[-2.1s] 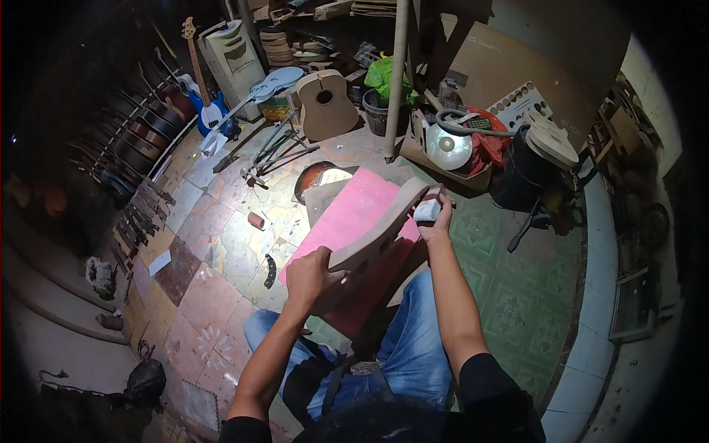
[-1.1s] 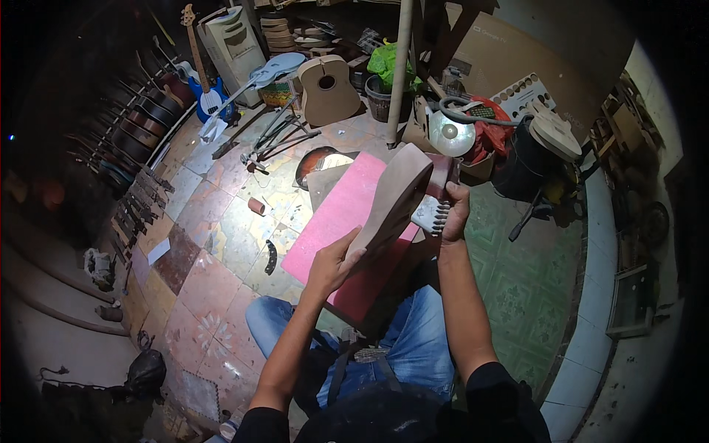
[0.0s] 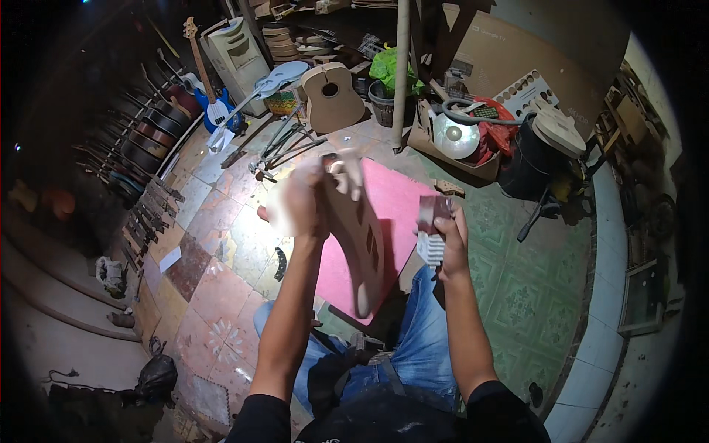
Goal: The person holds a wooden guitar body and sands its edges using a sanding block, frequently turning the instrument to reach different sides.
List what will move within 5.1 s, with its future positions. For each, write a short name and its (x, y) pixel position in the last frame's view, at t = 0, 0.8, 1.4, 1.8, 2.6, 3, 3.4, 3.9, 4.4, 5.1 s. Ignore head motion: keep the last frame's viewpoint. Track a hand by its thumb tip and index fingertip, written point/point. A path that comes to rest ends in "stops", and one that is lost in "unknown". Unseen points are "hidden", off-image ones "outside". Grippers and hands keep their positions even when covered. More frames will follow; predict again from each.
unfinished wooden electric guitar body: (354, 227) (347, 263) (339, 265) (343, 262) (344, 266) (342, 265) (341, 264) (341, 266) (341, 260) (344, 260)
white sanding block with brown sandpaper: (432, 229) (361, 293) (362, 292) (357, 296) (385, 282) (357, 295) (354, 299) (383, 274) (364, 290) (378, 278)
left hand: (316, 167)/(321, 166) (290, 310)/(304, 285) (308, 316)/(312, 299) (316, 313)/(318, 294) (319, 306)/(322, 288) (317, 319)/(318, 299) (318, 322)/(318, 301) (324, 319)/(325, 299) (318, 305)/(322, 287) (319, 295)/(321, 277)
right hand: (439, 218)/(437, 201) (353, 302)/(370, 282) (355, 303)/(371, 283) (348, 312)/(370, 286) (374, 285)/(388, 272) (352, 309)/(359, 285) (352, 314)/(355, 288) (375, 285)/(380, 268) (355, 308)/(377, 282) (369, 285)/(389, 271)

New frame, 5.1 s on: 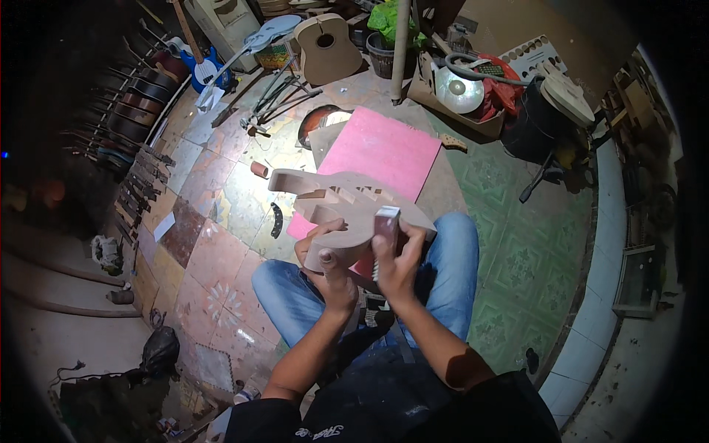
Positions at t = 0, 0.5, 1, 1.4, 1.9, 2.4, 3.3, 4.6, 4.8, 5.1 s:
unfinished wooden electric guitar body: (350, 213) (353, 208) (356, 209) (354, 209) (352, 208) (355, 208) (347, 171) (348, 159) (351, 158) (356, 170)
white sanding block with brown sandpaper: (385, 233) (368, 239) (390, 227) (394, 216) (365, 241) (418, 214) (410, 215) (401, 238) (404, 233) (429, 174)
left hand: (324, 253)/(324, 233) (324, 263)/(321, 235) (327, 255)/(322, 229) (334, 253)/(327, 224) (343, 260)/(316, 238) (358, 239)/(323, 227) (374, 181)/(329, 155) (300, 111)/(301, 107) (296, 91)/(320, 100) (318, 91)/(345, 108)
right hand: (376, 240)/(397, 225) (355, 257)/(380, 233) (380, 232)/(399, 222) (382, 225)/(402, 213) (362, 253)/(377, 228) (410, 219)/(426, 208) (400, 220)/(422, 209) (400, 231)/(403, 224) (402, 226)/(406, 219) (426, 181)/(436, 157)

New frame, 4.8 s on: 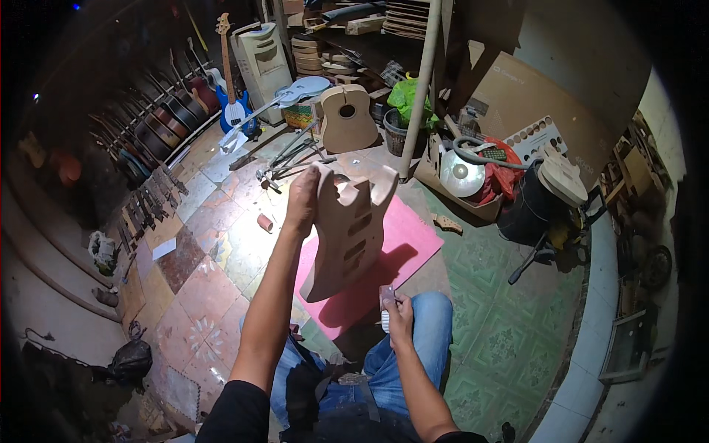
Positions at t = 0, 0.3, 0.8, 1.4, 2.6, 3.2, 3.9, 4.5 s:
unfinished wooden electric guitar body: (348, 235) (349, 247) (353, 265) (352, 271) (358, 274) (370, 275) (360, 273) (365, 278)
white sanding block with brown sandpaper: (388, 307) (412, 258) (369, 223) (372, 232) (396, 223) (424, 195) (413, 194) (419, 191)
left hand: (312, 168)/(330, 178) (330, 173)/(350, 191) (347, 183)/(369, 195) (363, 194)/(381, 193) (382, 188)/(400, 198) (391, 195)/(407, 202) (374, 192)/(394, 205) (368, 203)/(390, 219)
right hand: (386, 300)/(392, 294) (408, 264)/(421, 243) (363, 239)/(379, 218) (377, 252)/(383, 227) (400, 248)/(400, 225) (413, 215)/(426, 186) (397, 219)/(414, 192) (398, 210)/(426, 187)

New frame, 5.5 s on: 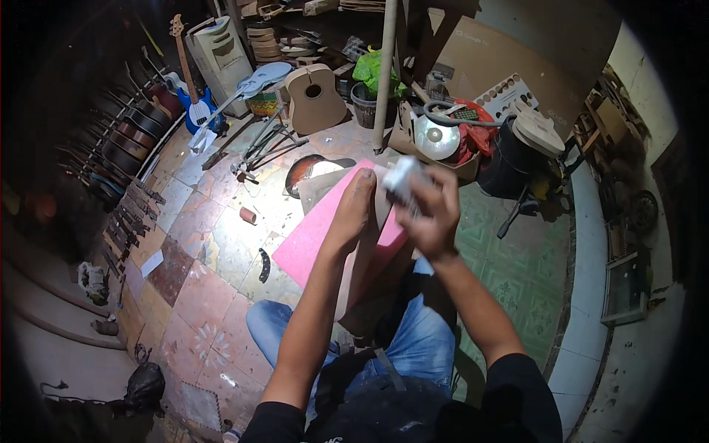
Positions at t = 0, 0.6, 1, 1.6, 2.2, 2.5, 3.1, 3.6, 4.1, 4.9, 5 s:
unfinished wooden electric guitar body: (363, 246) (362, 247) (362, 246) (359, 251) (355, 240) (350, 238) (337, 233) (336, 221) (370, 222) (364, 230) (364, 231)
white sanding block with brown sandpaper: (403, 183) (380, 224) (393, 179) (376, 207) (419, 175) (387, 256) (384, 287) (396, 250) (398, 136) (391, 205) (384, 214)
left hand: (364, 170)/(384, 180) (360, 162)/(378, 170) (367, 163)/(381, 172) (360, 166)/(377, 172) (345, 168)/(348, 164) (337, 188)/(327, 153) (309, 177)/(304, 158) (341, 230)/(307, 190) (356, 257)/(343, 225) (345, 255)/(325, 241) (346, 258)/(327, 241)
right hand: (394, 211)/(411, 178) (389, 234)/(381, 223) (394, 207)/(399, 179) (391, 224)/(389, 197) (413, 182)/(424, 161) (385, 253)/(389, 234) (380, 285)/(382, 270) (393, 249)/(395, 235) (396, 149)/(395, 122) (389, 219)/(394, 196) (381, 229)/(386, 207)

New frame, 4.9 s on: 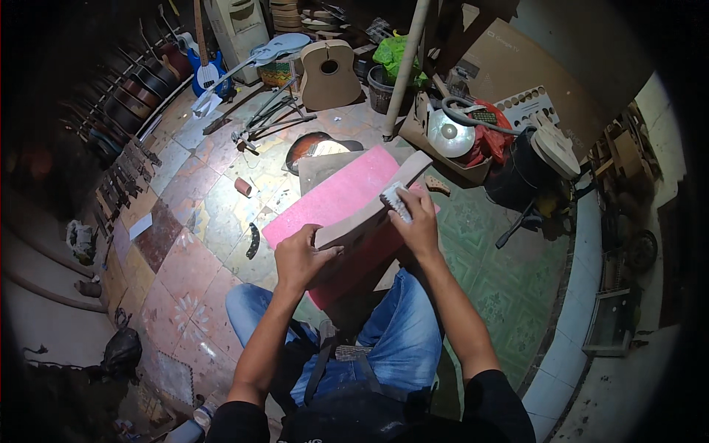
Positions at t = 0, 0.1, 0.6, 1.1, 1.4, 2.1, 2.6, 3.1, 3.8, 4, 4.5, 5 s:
white sanding block with brown sandpaper: (395, 200) (387, 209) (402, 210) (419, 191) (431, 181) (402, 201) (436, 171) (406, 194) (429, 176) (403, 200) (438, 175) (416, 182)
left hand: (338, 249)/(318, 230) (339, 252)/(321, 231) (347, 270)/(341, 241) (351, 272)/(345, 242) (353, 273)/(347, 245) (345, 267)/(338, 238) stops
right hand: (392, 215)/(401, 191) (381, 226)/(390, 203) (403, 223)/(405, 200) (413, 209)/(415, 188) (426, 198)/(430, 177) (411, 207)/(412, 186) (423, 194)/(428, 174) (411, 207)/(412, 186) (422, 197)/(424, 177) (407, 209)/(408, 189) (423, 193)/(431, 174) (416, 196)/(419, 175)

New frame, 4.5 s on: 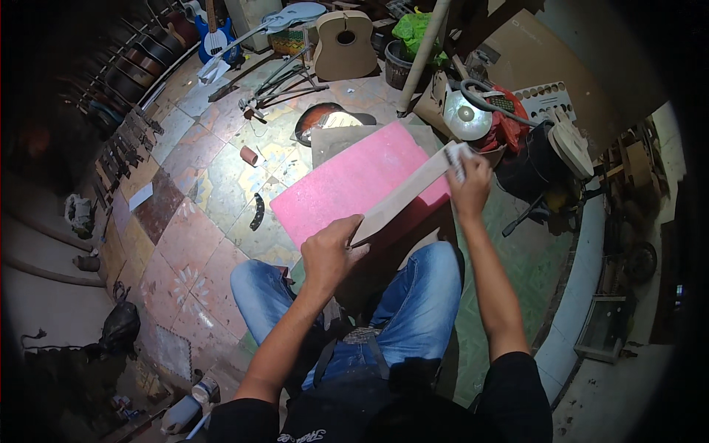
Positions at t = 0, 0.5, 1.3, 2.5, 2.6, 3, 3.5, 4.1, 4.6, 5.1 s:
white sanding block with brown sandpaper: (459, 159) (436, 164) (402, 201) (387, 215) (375, 228) (413, 205) (383, 232) (446, 162) (428, 178) (432, 167)
right hand: (441, 176)/(451, 157) (435, 179)/(439, 158) (399, 214)/(406, 190) (381, 236)/(388, 210) (379, 239)/(384, 214) (400, 226)/(407, 200) (386, 245)/(393, 218) (433, 184)/(439, 162) (430, 189)/(432, 169) (427, 189)/(430, 167)

